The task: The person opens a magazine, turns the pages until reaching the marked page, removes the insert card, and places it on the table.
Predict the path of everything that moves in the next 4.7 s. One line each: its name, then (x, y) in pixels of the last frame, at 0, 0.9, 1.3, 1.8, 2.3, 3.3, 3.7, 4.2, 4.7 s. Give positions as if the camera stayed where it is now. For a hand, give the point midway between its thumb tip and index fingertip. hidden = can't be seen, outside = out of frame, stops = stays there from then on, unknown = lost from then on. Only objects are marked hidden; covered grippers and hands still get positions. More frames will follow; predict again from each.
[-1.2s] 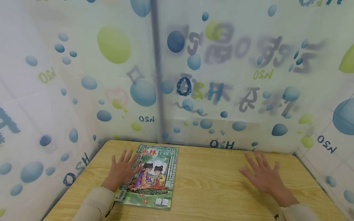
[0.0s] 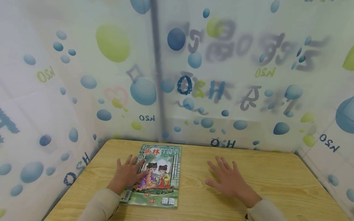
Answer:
green illustrated magazine: (154, 174) (173, 177) (178, 177) (184, 178) (190, 180) (209, 183) stops
left hand: (143, 166) (160, 168) (165, 168) (170, 171) (175, 179) unknown
right hand: (205, 170) (190, 185) (193, 190) (200, 192) (207, 194) (227, 198) (227, 197) stops

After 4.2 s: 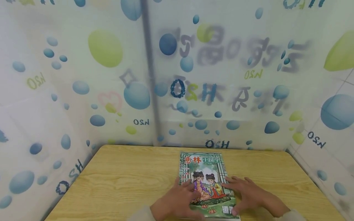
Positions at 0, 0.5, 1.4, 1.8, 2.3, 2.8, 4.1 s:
green illustrated magazine: (206, 184) (205, 184) (206, 184) (206, 183) (205, 183) (200, 184) (191, 183)
left hand: (200, 205) (199, 206) (199, 201) (201, 196) (193, 194) (181, 191) (181, 194)
right hand: (222, 196) (222, 195) (224, 189) (231, 178) (223, 199) stops

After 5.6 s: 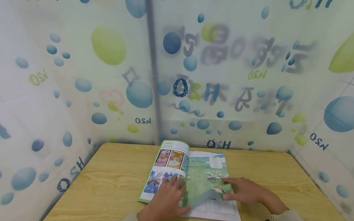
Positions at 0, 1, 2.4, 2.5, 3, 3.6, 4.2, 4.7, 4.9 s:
left hand: (185, 198) (193, 199) (183, 202) (182, 201) (183, 199) (186, 205) (184, 201) (194, 199) (196, 202)
right hand: (220, 188) (223, 171) (224, 200) (224, 200) (223, 199) (219, 193) (219, 183) (221, 175) (222, 172)

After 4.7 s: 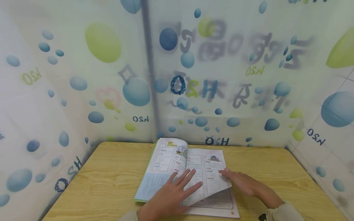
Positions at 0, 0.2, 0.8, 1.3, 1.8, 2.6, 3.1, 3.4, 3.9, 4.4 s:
left hand: (193, 196) (195, 199) (194, 205) (182, 201) (180, 197) (179, 195) (181, 195) (185, 199) (184, 200) (195, 193)
right hand: (220, 172) (220, 169) (218, 177) (218, 196) (218, 196) (218, 196) (218, 195) (216, 192) (215, 188) (215, 182)

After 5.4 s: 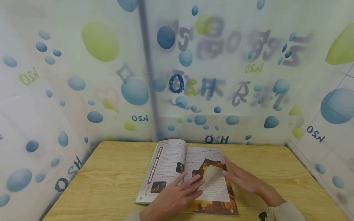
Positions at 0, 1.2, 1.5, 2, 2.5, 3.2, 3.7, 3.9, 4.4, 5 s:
left hand: (193, 197) (181, 195) (180, 196) (179, 196) (180, 195) (185, 201) (183, 198) (186, 192) (194, 197) (187, 199)
right hand: (220, 165) (219, 195) unknown

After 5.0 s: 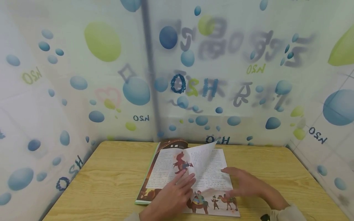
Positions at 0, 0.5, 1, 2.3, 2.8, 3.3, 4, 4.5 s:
left hand: (188, 199) (182, 197) (181, 198) (187, 200) (185, 200) (188, 193) (194, 204) (193, 205)
right hand: (220, 181) (221, 194) (222, 197) (221, 195) (219, 192) (218, 185) (219, 173) (220, 169)

